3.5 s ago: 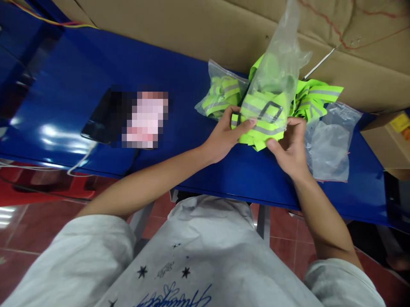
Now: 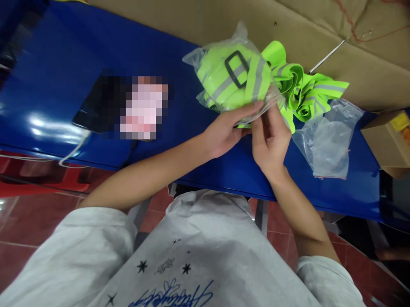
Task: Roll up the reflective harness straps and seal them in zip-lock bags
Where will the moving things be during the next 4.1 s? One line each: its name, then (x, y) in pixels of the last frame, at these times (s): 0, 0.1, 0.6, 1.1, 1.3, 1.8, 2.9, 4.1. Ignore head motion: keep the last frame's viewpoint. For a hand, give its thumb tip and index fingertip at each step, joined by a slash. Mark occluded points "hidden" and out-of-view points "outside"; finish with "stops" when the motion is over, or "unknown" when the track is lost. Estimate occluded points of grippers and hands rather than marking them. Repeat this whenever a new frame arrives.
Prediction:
neon green reflective harness: (236, 78) (234, 80) (244, 96) (274, 84) (272, 135) (257, 150) (241, 143) (246, 153)
clear zip-lock bag: (232, 73) (231, 77) (242, 97) (281, 84) (274, 135) (260, 141) (246, 134) (251, 143)
left hand: (263, 103)/(268, 107) (258, 95)/(265, 103) (268, 115)/(272, 124) (273, 110)/(286, 142) (281, 144)/(285, 79) (275, 114)/(275, 126) (260, 99)/(264, 102) (273, 131)/(270, 131)

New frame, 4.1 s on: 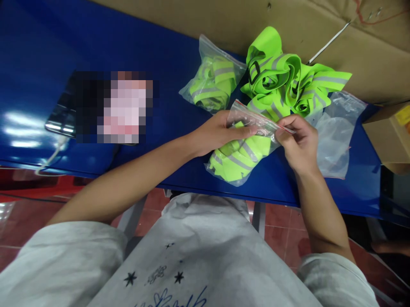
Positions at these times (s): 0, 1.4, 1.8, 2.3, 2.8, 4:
neon green reflective harness: (239, 156) (242, 167) (241, 170) (242, 177) (242, 183) hidden
clear zip-lock bag: (243, 145) (244, 160) (243, 163) (245, 170) (244, 174) hidden
left hand: (267, 133)/(264, 132) (268, 126)/(260, 138) (267, 140)/(263, 140) (264, 162)/(267, 144) (262, 165)/(269, 145) unknown
right hand: (271, 129)/(275, 134) (262, 141)/(270, 144) (260, 140)/(268, 143) (257, 145)/(265, 147) (256, 145)/(260, 146) (322, 118)/(303, 116)

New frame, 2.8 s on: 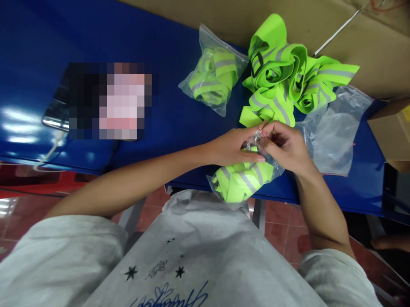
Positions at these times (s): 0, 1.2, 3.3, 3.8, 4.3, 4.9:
neon green reflective harness: (243, 179) hidden (216, 27) stops
clear zip-lock bag: (245, 171) hidden (220, 27) stops
neon green reflective harness: (269, 109) (269, 109) (279, 117) (272, 150) (250, 142) (254, 149)
right hand: (258, 141)/(262, 142) (329, 112)/(308, 111) (297, 129)/(321, 79) (347, 182)/(329, 180) unknown

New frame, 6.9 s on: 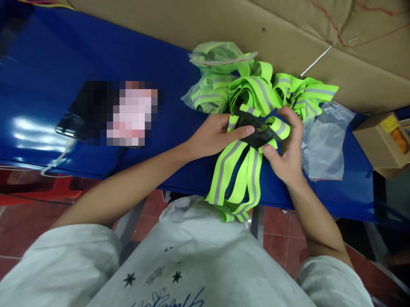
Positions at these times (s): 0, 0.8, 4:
neon green reflective harness: (247, 153) (247, 159) (253, 187)
left hand: (258, 129)/(246, 136) (247, 146)/(256, 130) (243, 136)/(240, 120)
right hand: (267, 152)/(280, 109) (255, 153)/(273, 126) (301, 154)/(307, 140)

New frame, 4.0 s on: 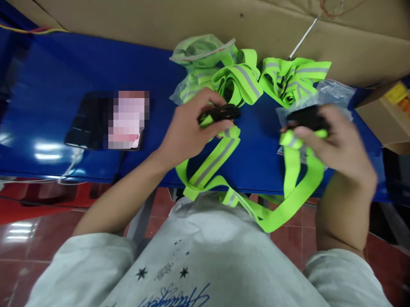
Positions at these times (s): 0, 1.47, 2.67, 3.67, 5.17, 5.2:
neon green reflective harness: (247, 175) (245, 156) (229, 128) (223, 136) (215, 111) (213, 107)
left hand: (229, 125)/(225, 109) (239, 150)/(245, 125) (231, 81)/(239, 99) (245, 116)/(240, 108) (228, 100)/(220, 88) (224, 96)/(215, 85)
right hand: (292, 136)/(298, 122) (247, 144)/(251, 143) (258, 117)/(247, 106) (242, 128)/(257, 69) (226, 145)/(237, 129) (223, 155)/(235, 142)

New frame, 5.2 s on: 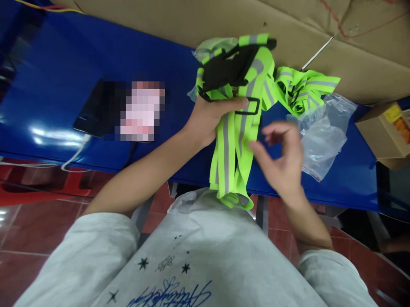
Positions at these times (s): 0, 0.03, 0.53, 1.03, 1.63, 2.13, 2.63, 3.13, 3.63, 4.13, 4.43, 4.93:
neon green reflective harness: (236, 111) (234, 107) (214, 91) (250, 131) (244, 137) (253, 143) (253, 141) (239, 141) (247, 143) (254, 142) (247, 144) (252, 144)
left hand: (250, 102)/(244, 90) (247, 97)/(240, 86) (225, 73)/(211, 60) (265, 138)/(260, 114) (264, 141)/(259, 118) (270, 143)/(272, 144) (269, 139)/(269, 139) (263, 102)/(265, 115) (267, 139)/(267, 131) (264, 121)/(272, 145) (257, 121)/(259, 127) (252, 141)/(263, 135)
right hand: (244, 145)/(255, 131) (239, 154)/(251, 142) (256, 199)/(246, 199) (258, 166)/(278, 125) (245, 138)/(243, 103) (267, 120)/(259, 99) (258, 125)/(264, 107) (245, 140)/(241, 119) (253, 121)/(253, 116) (266, 126)/(267, 106) (260, 144)/(255, 104) (255, 125)/(272, 111)

